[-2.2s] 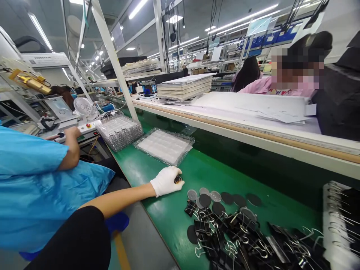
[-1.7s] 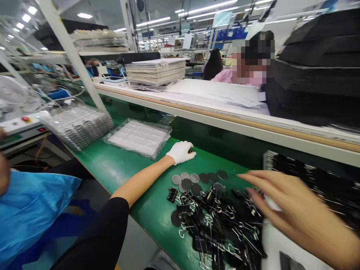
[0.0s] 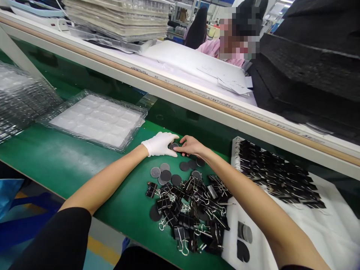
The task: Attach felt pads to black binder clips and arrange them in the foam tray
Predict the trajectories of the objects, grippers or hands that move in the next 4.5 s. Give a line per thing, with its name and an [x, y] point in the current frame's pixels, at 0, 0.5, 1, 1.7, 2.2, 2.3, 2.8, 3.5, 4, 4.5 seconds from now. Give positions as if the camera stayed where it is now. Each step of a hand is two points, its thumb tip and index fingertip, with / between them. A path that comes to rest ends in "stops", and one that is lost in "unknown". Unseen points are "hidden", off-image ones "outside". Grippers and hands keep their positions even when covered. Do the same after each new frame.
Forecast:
round watch case: [172, 146] [173, 144] [172, 146] [171, 147] [173, 148] [175, 147] [175, 148] [180, 150] [181, 150] [179, 153]
round dark felt pad: [175, 146] [174, 144] [173, 145] [171, 146] [173, 147] [175, 146] [176, 147] [181, 150] [182, 149] [180, 152]
black binder clip: hidden hidden hidden [189, 182] [188, 162] [189, 149] [186, 150] [188, 151] [187, 149] [182, 149]
left hand: [177, 156]/[178, 140] [177, 152]/[180, 134] [175, 153]/[173, 144] [174, 151]/[174, 134] [176, 152]/[177, 134] [177, 152]/[179, 134] [178, 153]/[180, 134] [182, 155]/[184, 137] [184, 155]/[186, 137] [181, 159]/[186, 146]
right hand: [171, 150]/[179, 143] [175, 140]/[182, 141] [180, 138]/[184, 143] [188, 184]/[192, 182] [192, 153]/[199, 159] [193, 145]/[197, 152] [191, 126]/[191, 125] [192, 129]/[187, 131] [193, 127]/[189, 127] [193, 188]/[197, 185]

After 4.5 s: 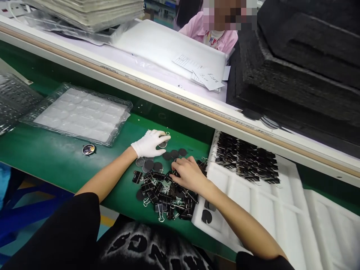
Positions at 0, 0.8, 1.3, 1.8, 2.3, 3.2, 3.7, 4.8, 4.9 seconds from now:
round watch case: [163, 145] [164, 144] [164, 144] [163, 141] [163, 142] [165, 143] [167, 143] [270, 168] [284, 179]
round dark felt pad: [163, 144] [165, 144] [165, 143] [164, 140] [163, 141] [165, 142] [167, 142] [271, 168] [285, 178]
black binder clip: [165, 142] [158, 143] [160, 143] [159, 139] [158, 141] [160, 142] [162, 141] [263, 166] [275, 175]
black binder clip: hidden hidden [197, 166] [182, 146] [171, 144] [172, 145] [171, 144] [272, 169] [288, 180]
left hand: [164, 150]/[169, 138] [162, 149]/[163, 137] [163, 149]/[163, 139] [163, 145]/[163, 137] [163, 146]/[162, 137] [164, 148]/[163, 139] [165, 148]/[166, 137] [158, 125]/[158, 133] [159, 125]/[158, 133]
right hand: [172, 175]/[176, 172] [197, 160]/[196, 156] [192, 168]/[196, 166] [185, 149]/[184, 144] [173, 126]/[170, 129] [174, 126]/[172, 127] [172, 124]/[171, 126] [279, 174]/[272, 167] [289, 182]/[283, 175]

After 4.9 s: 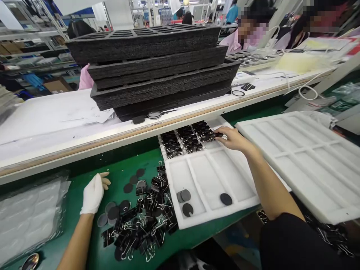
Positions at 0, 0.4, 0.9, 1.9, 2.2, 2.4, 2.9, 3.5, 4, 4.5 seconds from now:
round watch case: [212, 137] [214, 141] [197, 152] [132, 181] [116, 188] [113, 186] [114, 185] [121, 181] [121, 180] [113, 181]
round dark felt pad: [212, 136] [214, 140] [197, 152] [132, 180] [116, 187] [113, 185] [115, 184] [121, 180] [120, 180] [113, 180]
black binder clip: [207, 138] [210, 142] [195, 153] [127, 182] [109, 190] [107, 188] [109, 188] [116, 184] [116, 184] [109, 184]
black binder clip: [217, 134] [218, 140] [201, 150] [151, 160] [136, 167] [125, 175] [125, 177] [131, 176] [129, 176] [121, 175]
left hand: [99, 175]/[108, 180] [100, 174]/[109, 174] [128, 186]/[128, 182] [135, 198]/[139, 188] [104, 189]/[108, 183] [101, 187]/[104, 184] [115, 190]/[111, 183] [121, 187]/[116, 179] [121, 186]/[117, 176] [100, 181]/[106, 182]
right hand: [215, 137]/[211, 134] [211, 143]/[210, 138] [197, 154]/[192, 154] [150, 157]/[153, 159] [135, 162]/[133, 161] [124, 171]/[121, 169] [106, 164]/[112, 160] [117, 162]/[119, 159] [115, 163]/[118, 161] [113, 184]/[112, 179]

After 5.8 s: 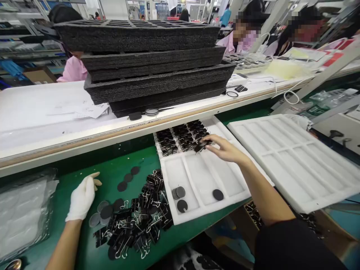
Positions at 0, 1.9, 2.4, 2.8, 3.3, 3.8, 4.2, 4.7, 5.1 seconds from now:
round watch case: [12, 266] [12, 266] outside [81, 221] [109, 183] [110, 183] [115, 185] stops
left hand: [92, 177]/[99, 176] [79, 200]/[90, 201] [38, 259]/outside [90, 216]/[78, 210] [116, 180]/[106, 173] [117, 183]/[103, 172] [120, 187]/[112, 171] [120, 186]/[114, 172] [120, 187]/[115, 174]

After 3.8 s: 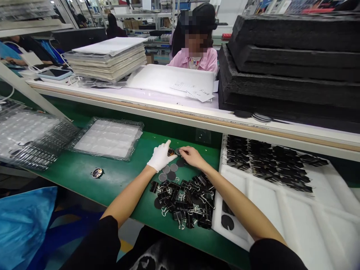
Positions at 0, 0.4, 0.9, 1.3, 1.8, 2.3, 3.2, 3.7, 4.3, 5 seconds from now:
round dark felt pad: [178, 151] [175, 155] [175, 154] [175, 155] [174, 154] [172, 153] [176, 154] [176, 154] [168, 155] [171, 154]
black binder clip: hidden hidden hidden [203, 178] [182, 152] [180, 155] [182, 156] [181, 154] [174, 154] [166, 153]
black binder clip: hidden hidden hidden hidden hidden hidden hidden hidden [179, 177] [179, 154]
left hand: [175, 155]/[170, 141] [177, 160]/[176, 145] [178, 159]/[178, 146] [178, 160]/[178, 148] [177, 158]/[174, 142] [174, 157]/[173, 142] [177, 159]/[176, 140] [178, 159]/[177, 141] [170, 161]/[173, 146] [170, 159]/[170, 149]
right hand: [180, 151]/[178, 154] [178, 154]/[182, 153] [192, 150]/[190, 151] [207, 178]/[204, 175] [184, 152]/[187, 153] [184, 143]/[182, 140] [183, 136]/[183, 135] [185, 134]/[184, 133] [181, 172]/[184, 175] [175, 135]/[179, 135]

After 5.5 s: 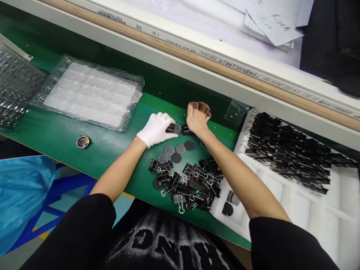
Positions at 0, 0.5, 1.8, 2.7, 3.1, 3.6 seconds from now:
round watch case: [177, 129] [181, 130] [182, 122] outside [358, 166] [345, 164]
round dark felt pad: [177, 128] [181, 129] [182, 121] outside [359, 166] [346, 163]
black binder clip: [170, 128] [175, 129] [174, 121] [350, 162] [346, 161] [336, 159]
black binder clip: [186, 130] [188, 129] [191, 120] outside outside [351, 167]
left hand: [177, 135]/[173, 124] [182, 137]/[175, 125] [168, 116]/[172, 116] [173, 115]/[173, 114] stops
right hand: [190, 104]/[188, 106] [193, 105]/[190, 106] [187, 125]/[186, 121] outside [358, 170]/[355, 160] [351, 173]/[357, 165]

